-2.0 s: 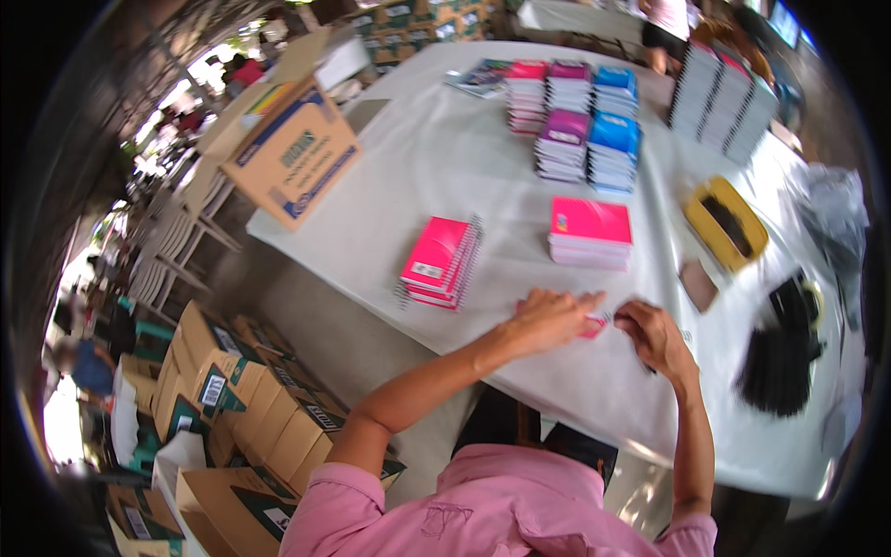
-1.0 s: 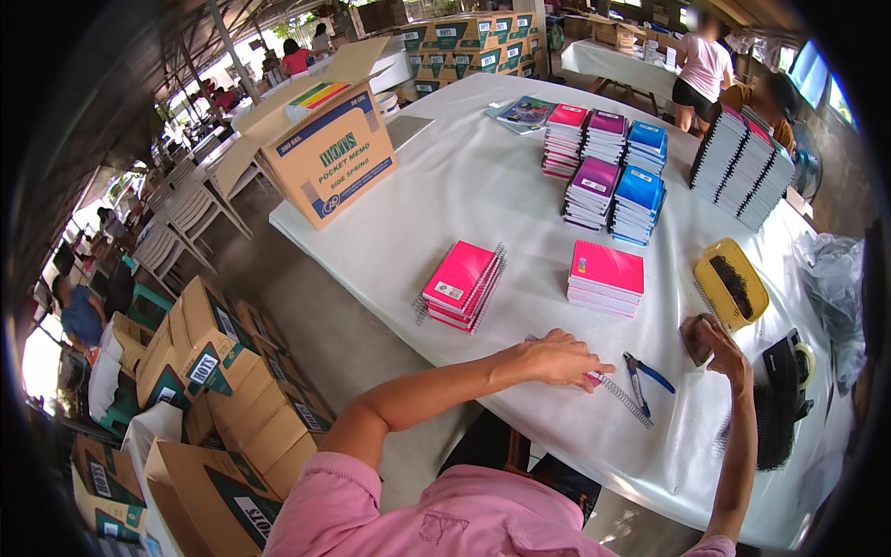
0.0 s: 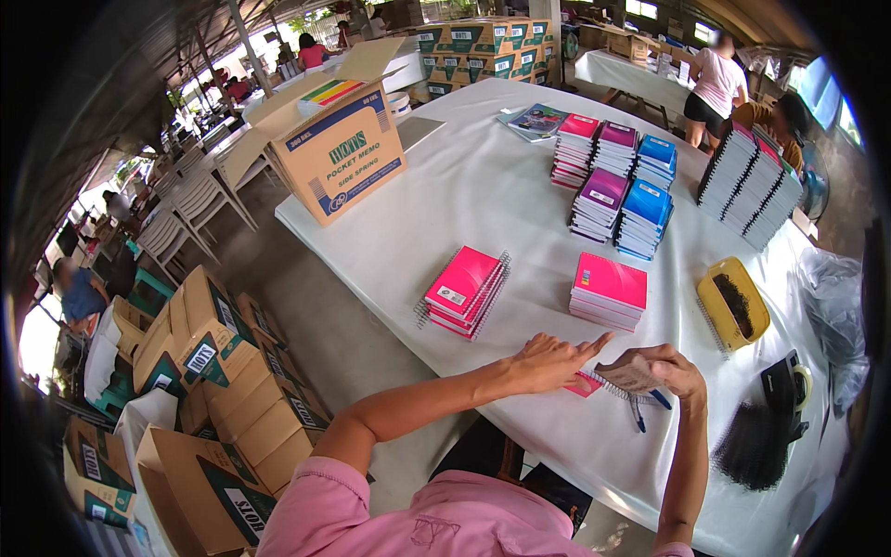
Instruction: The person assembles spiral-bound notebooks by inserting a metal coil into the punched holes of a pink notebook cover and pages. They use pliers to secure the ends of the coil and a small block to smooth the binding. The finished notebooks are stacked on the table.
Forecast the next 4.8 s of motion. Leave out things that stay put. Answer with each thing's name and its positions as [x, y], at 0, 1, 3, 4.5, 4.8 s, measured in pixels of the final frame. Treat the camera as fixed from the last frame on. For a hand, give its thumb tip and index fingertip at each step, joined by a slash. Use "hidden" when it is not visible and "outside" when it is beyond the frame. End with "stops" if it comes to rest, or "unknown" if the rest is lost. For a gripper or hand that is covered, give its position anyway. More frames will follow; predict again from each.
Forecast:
pink pocket notebook: [569, 376] [574, 372] [553, 364] [566, 342] [567, 339]
blue-handled pliers: [642, 402] [642, 402] [642, 402] [642, 402] [622, 390]
small brown block: [629, 373] [601, 355] [568, 407] [704, 377] [701, 379]
black spiral coil: [610, 386] [601, 370] [585, 365] [582, 341] [578, 347]
left hand: [585, 394]/[607, 328] [570, 370]/[589, 305] [558, 356]/[576, 323] [570, 348]/[580, 319] [568, 364]/[578, 331]
right hand: [634, 375]/[615, 367] [619, 347]/[606, 340] [567, 430]/[568, 401] [648, 391]/[661, 375] [609, 403]/[616, 379]

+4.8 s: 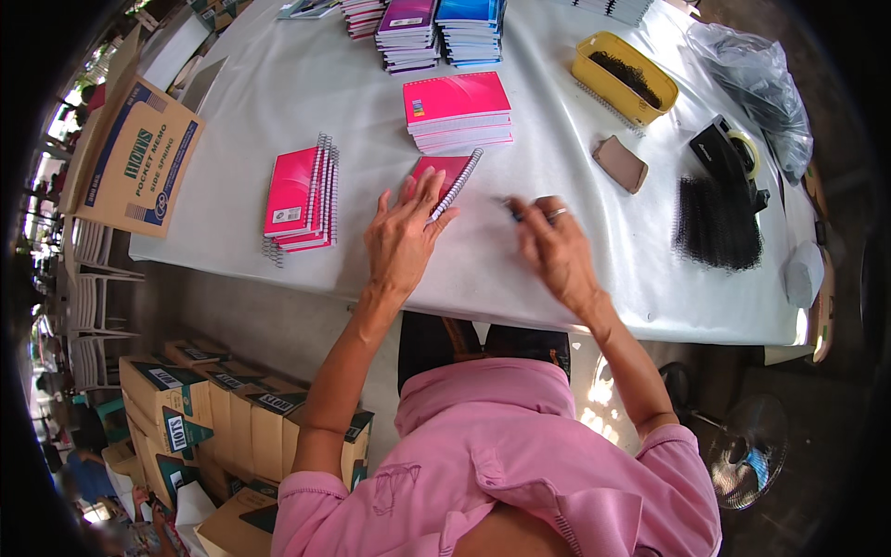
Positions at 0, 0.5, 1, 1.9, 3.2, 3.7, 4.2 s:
pink pocket notebook: [439, 184] [450, 186] [307, 153] [288, 188] stops
pink pocket notebook: [455, 96] [455, 96] [455, 96] [463, 99] [453, 216] stops
blue-handled pliers: [526, 213] [479, 245] [553, 192] stops
black spiral coil: [457, 185] [462, 187] [307, 136] [313, 181] stops
left hand: [450, 211]/[439, 170] [455, 216]/[446, 169] [265, 180]/[268, 136] [282, 180]/[254, 150] [481, 220]/[483, 171] [478, 218]/[476, 168] [487, 216]/[483, 167]
right hand: [522, 232]/[516, 202] [486, 228]/[464, 244] [480, 178]/[487, 131] [487, 89]/[509, 95] [682, 161]/[699, 161] [677, 185]/[682, 178] [693, 171]/[695, 165]

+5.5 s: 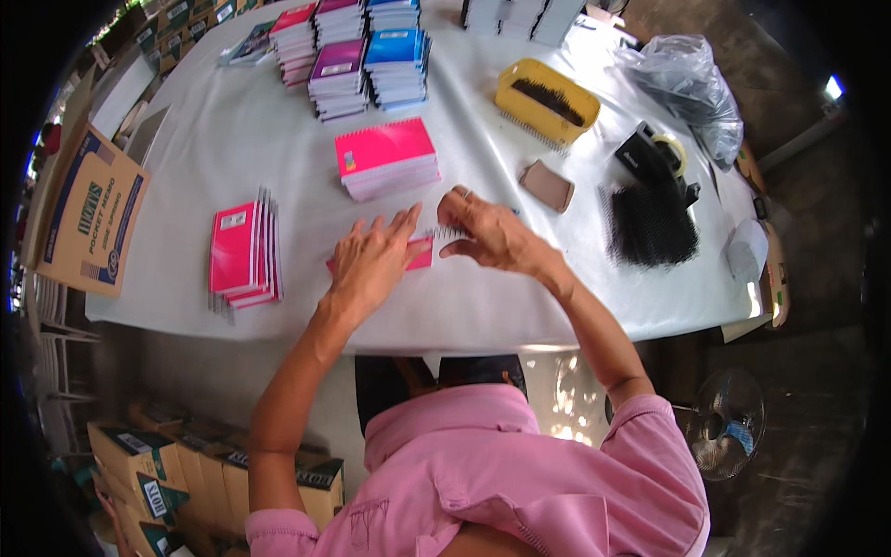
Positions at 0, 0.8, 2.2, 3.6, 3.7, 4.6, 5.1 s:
pink pocket notebook: [383, 258] [389, 268] [385, 268] [398, 252] [397, 251] [400, 256] [395, 237]
small brown block: [547, 185] [547, 185] [425, 240] [415, 228] [413, 213] [446, 192] [542, 160]
black spiral coil: [452, 233] [449, 249] [456, 252] [427, 242] [417, 238] [407, 246] [398, 215]
left hand: [422, 249]/[416, 204] [429, 267]/[431, 227] [412, 275]/[402, 203] [397, 260]/[380, 190] [393, 251]/[366, 174] [371, 251]/[355, 205] [375, 240]/[369, 203]
right hand: [446, 239]/[445, 227] [446, 256]/[450, 245] [439, 242]/[424, 237] [433, 210]/[419, 215] [420, 215]/[412, 215] [442, 201]/[440, 195] [483, 233]/[485, 203]

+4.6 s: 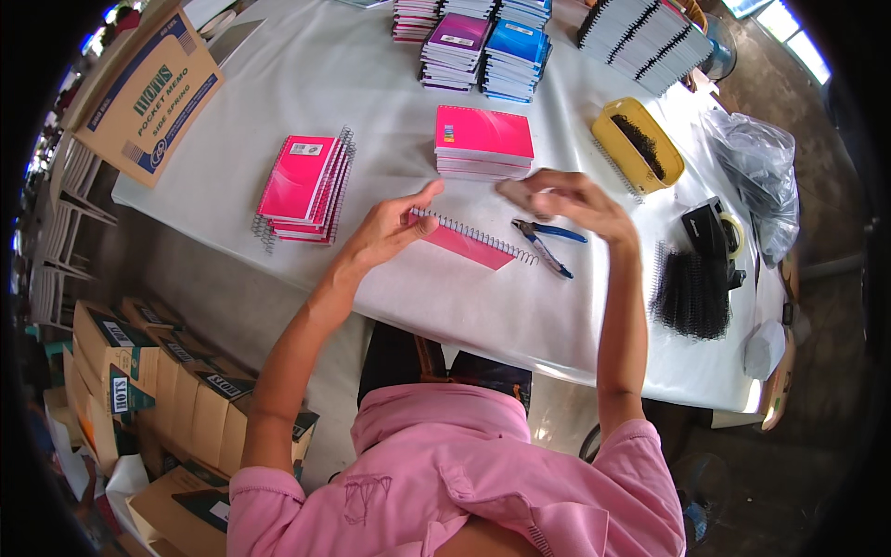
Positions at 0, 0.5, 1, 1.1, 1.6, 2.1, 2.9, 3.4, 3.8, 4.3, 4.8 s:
pink pocket notebook: [464, 242] [467, 222] [457, 187] [453, 186] [310, 167] [315, 164] [306, 171] stops
pink pocket notebook: [484, 132] [484, 132] [484, 132] [484, 132] [484, 132] [499, 130] [467, 241] [460, 239] stops
blue-handled pliers: [543, 240] [548, 232] [479, 249] [476, 259] [542, 228] [571, 249] stops
small brown block: [526, 196] [619, 199] stops
black spiral coil: [473, 235] [478, 203] [465, 184] [462, 187] [330, 167] [339, 166] [335, 173] stops
black spiral coil: hidden hidden hidden hidden hidden hidden hidden hidden hidden [650, 224] [530, 238]
left hand: [440, 228]/[435, 177] [450, 219]/[454, 181] [439, 226]/[453, 164] [430, 225]/[451, 165] [322, 216]/[315, 165] [358, 200]/[353, 148] [466, 241]/[457, 154] [480, 245]/[499, 207] [476, 242]/[493, 207] stops
right hand: [530, 206]/[523, 198] [548, 248]/[559, 221] [479, 263]/[475, 242] [492, 248]/[469, 267] [537, 228]/[546, 206] [519, 127]/[530, 139] [470, 249]/[476, 242] [677, 229]/[689, 230] [649, 246]/[659, 246] [653, 232]/[648, 216] [522, 243]/[516, 231]

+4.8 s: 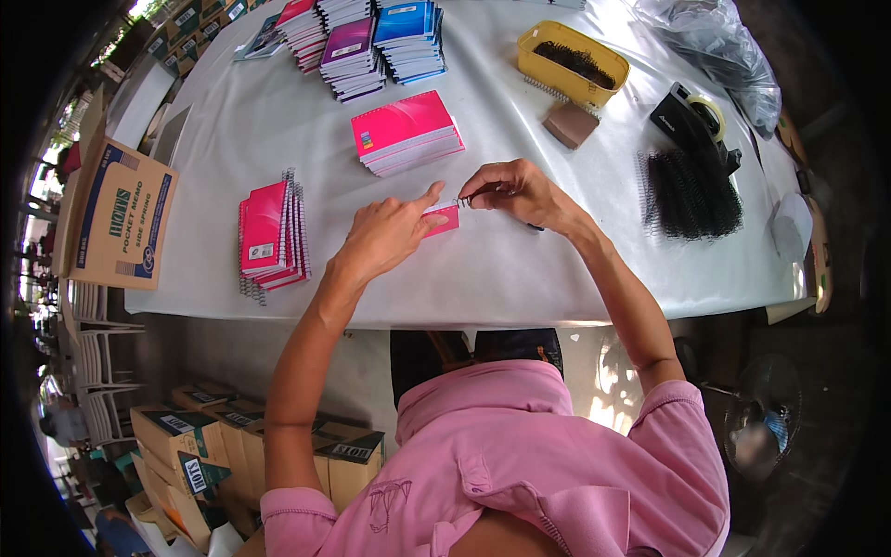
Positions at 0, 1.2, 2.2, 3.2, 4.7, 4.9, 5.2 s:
pink pocket notebook: [415, 224] [407, 233] [415, 239] [419, 231] [437, 216] stops
small brown block: [571, 124] [574, 131] [460, 197] [428, 203] [413, 184] [410, 178] [405, 187]
black spiral coil: [480, 201] [486, 226] [479, 223] [475, 217] [448, 205] [441, 202] [435, 205]
left hand: [435, 220]/[436, 185] [465, 246]/[467, 215] [441, 244]/[427, 177] [430, 238]/[408, 168] [412, 215]/[370, 155] [412, 214]/[371, 156] [412, 215]/[378, 161]
right hand: [474, 208]/[464, 199] [565, 154]/[579, 122] [464, 201]/[446, 200] [445, 205]/[433, 201] [437, 164]/[423, 172] [442, 157]/[424, 166] [424, 175]/[428, 168]

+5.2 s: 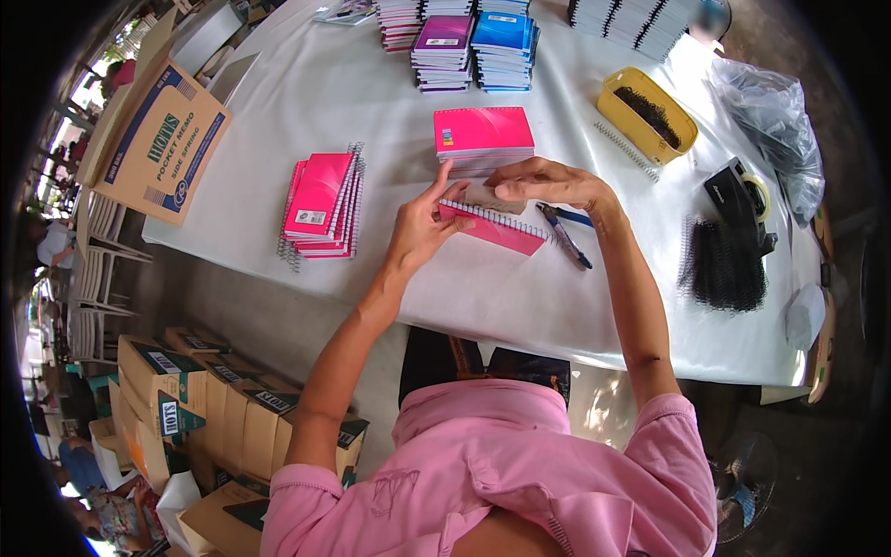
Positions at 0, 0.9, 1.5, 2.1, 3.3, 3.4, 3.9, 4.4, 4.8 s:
pink pocket notebook: [494, 228] [497, 231] [480, 194] [326, 161] [313, 197] stops
pink pocket notebook: [482, 130] [482, 130] [482, 130] [482, 130] [507, 122] [478, 153] [488, 239] [466, 245] [463, 246]
blue-handled pliers: [564, 227] [565, 236] [492, 252] [547, 231] [557, 240] stops
small brown block: [494, 198] [576, 192] stops
black spiral coil: [497, 219] [506, 214] [490, 198] [331, 155] [341, 197] stops
black spiral coil: hidden hidden hidden hidden hidden hidden hidden [685, 249] [574, 228]
left hand: [473, 222]/[452, 160] [472, 229]/[477, 200] [449, 231]/[470, 175] [316, 182]/[299, 135] [419, 160]/[382, 101] [426, 175]/[379, 117] [500, 242]/[493, 171] [502, 245]/[516, 198] [507, 244]/[512, 198]
right hand: [503, 189]/[499, 181] [566, 251]/[577, 221] [491, 270]/[498, 246] [533, 235]/[546, 200] [527, 118]/[544, 117] [508, 149]/[525, 144] [488, 259]/[494, 239] [687, 221]/[691, 223] [569, 239]/[562, 219]

